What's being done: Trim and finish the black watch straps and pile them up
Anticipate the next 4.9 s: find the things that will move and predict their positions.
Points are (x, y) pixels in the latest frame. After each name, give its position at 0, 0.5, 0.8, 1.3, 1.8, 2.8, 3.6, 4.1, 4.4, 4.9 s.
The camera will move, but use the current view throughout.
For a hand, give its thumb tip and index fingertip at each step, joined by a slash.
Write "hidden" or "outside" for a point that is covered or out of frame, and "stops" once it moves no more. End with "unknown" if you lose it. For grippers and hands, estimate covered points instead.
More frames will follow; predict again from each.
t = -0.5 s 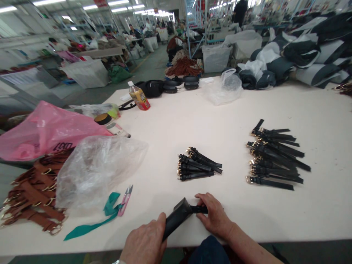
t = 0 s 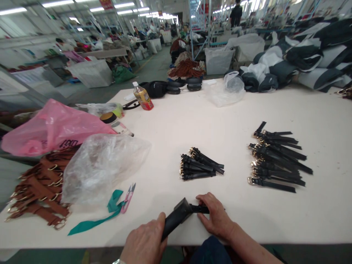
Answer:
black electric trimmer: (175, 218) (163, 212) (165, 226) (165, 232) (171, 233) (176, 230) (176, 229) (176, 229) (179, 228) (180, 228)
left hand: (159, 235)/(163, 215) (151, 231)/(152, 219) (150, 248)/(153, 228) (147, 256)/(151, 232) (153, 259)/(162, 233) (156, 253)/(165, 231) (156, 251)/(164, 226) (154, 255)/(162, 228) (161, 250)/(168, 227) (162, 249)/(169, 229)
right hand: (202, 215)/(197, 199) (203, 210)/(196, 207) (201, 214)/(194, 212) (197, 219)/(196, 217) (196, 218)/(194, 222) (193, 208)/(194, 211) (200, 222)/(191, 212) (194, 216)/(192, 215) (195, 214)/(193, 216) (199, 212)/(195, 216)

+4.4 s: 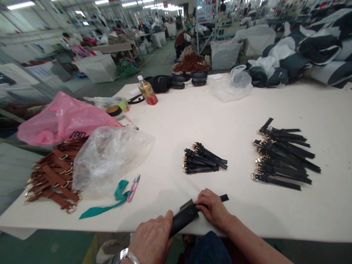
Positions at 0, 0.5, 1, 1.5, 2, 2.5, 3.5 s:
black electric trimmer: (182, 218) (183, 218) (182, 221) (176, 223) (170, 216) (170, 206) (172, 218)
left hand: (165, 237)/(171, 216) (166, 236)/(172, 218) (162, 241)/(169, 220) (159, 241)/(166, 220) (156, 235)/(158, 216) (161, 224)/(160, 217) (162, 237)/(162, 222)
right hand: (198, 206)/(195, 208) (201, 204)/(198, 208) (201, 204)/(198, 207) (201, 204)/(197, 207) (200, 203)/(197, 207) (199, 203)/(197, 207) (208, 208)/(204, 203)

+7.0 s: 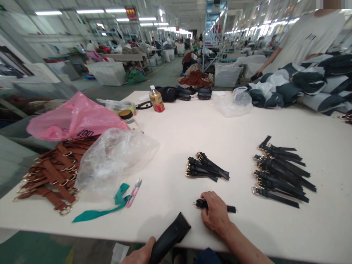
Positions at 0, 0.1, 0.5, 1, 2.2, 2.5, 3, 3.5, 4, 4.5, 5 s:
black electric trimmer: hidden hidden hidden (182, 226) (185, 223) (185, 224) (185, 223) (192, 219) stops
black strap with gold buckle: (215, 206) (217, 210) (211, 215) (216, 217) (218, 216) (218, 217) stops
right hand: (208, 210)/(202, 202) (208, 212)/(204, 205) (196, 213)/(196, 210) (206, 220)/(200, 211) (206, 209)/(207, 214) (205, 216)/(203, 213) (208, 219)/(205, 214) (209, 221)/(203, 212) (210, 223)/(204, 212) stops

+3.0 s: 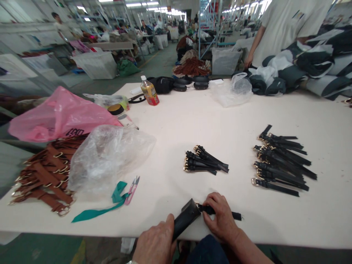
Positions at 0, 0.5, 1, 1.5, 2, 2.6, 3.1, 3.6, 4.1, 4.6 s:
black electric trimmer: (184, 219) (190, 215) (191, 215) (191, 215) (190, 213) (186, 207) stops
left hand: (168, 239)/(173, 217) (173, 231)/(180, 219) (173, 232)/(181, 224) (172, 234)/(180, 218) (174, 231)/(180, 214) (173, 223)/(175, 207) (172, 223)/(174, 206) (171, 226)/(176, 207) (173, 220)/(174, 208) (175, 221)/(176, 207)

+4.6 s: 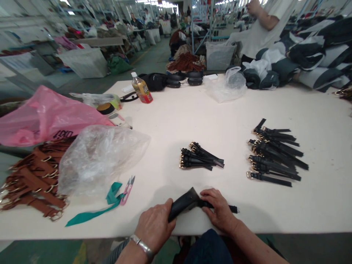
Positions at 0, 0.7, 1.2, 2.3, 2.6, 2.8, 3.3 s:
black electric trimmer: (182, 204) (177, 203) (173, 209) (177, 224) (178, 225) (177, 226) (178, 223)
black strap with gold buckle: (215, 206) (213, 206) (210, 207) (195, 204) (194, 208) (193, 208) (195, 205)
left hand: (170, 218)/(171, 205) (167, 220)/(166, 207) (165, 225)/(163, 212) (165, 245)/(163, 228) (163, 249)/(164, 225) (164, 247)/(165, 224) (166, 243)/(166, 222)
right hand: (205, 208)/(200, 201) (204, 209)/(199, 202) (193, 205)/(195, 199) (195, 204)/(198, 207) (195, 202)/(193, 205) (194, 201)/(193, 206) (196, 199)/(193, 202)

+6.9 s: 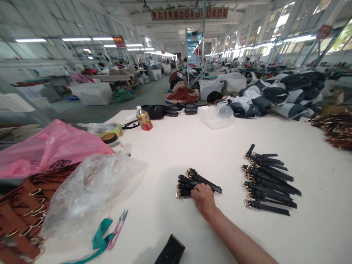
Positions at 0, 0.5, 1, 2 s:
black electric trimmer: hidden hidden (175, 253) (177, 245)
black strap with gold buckle: (194, 193) (210, 237) (211, 240) (212, 244)
right hand: (193, 194)/(193, 196) (207, 244)/(202, 242) (200, 243)/(199, 237) (204, 246)/(204, 242)

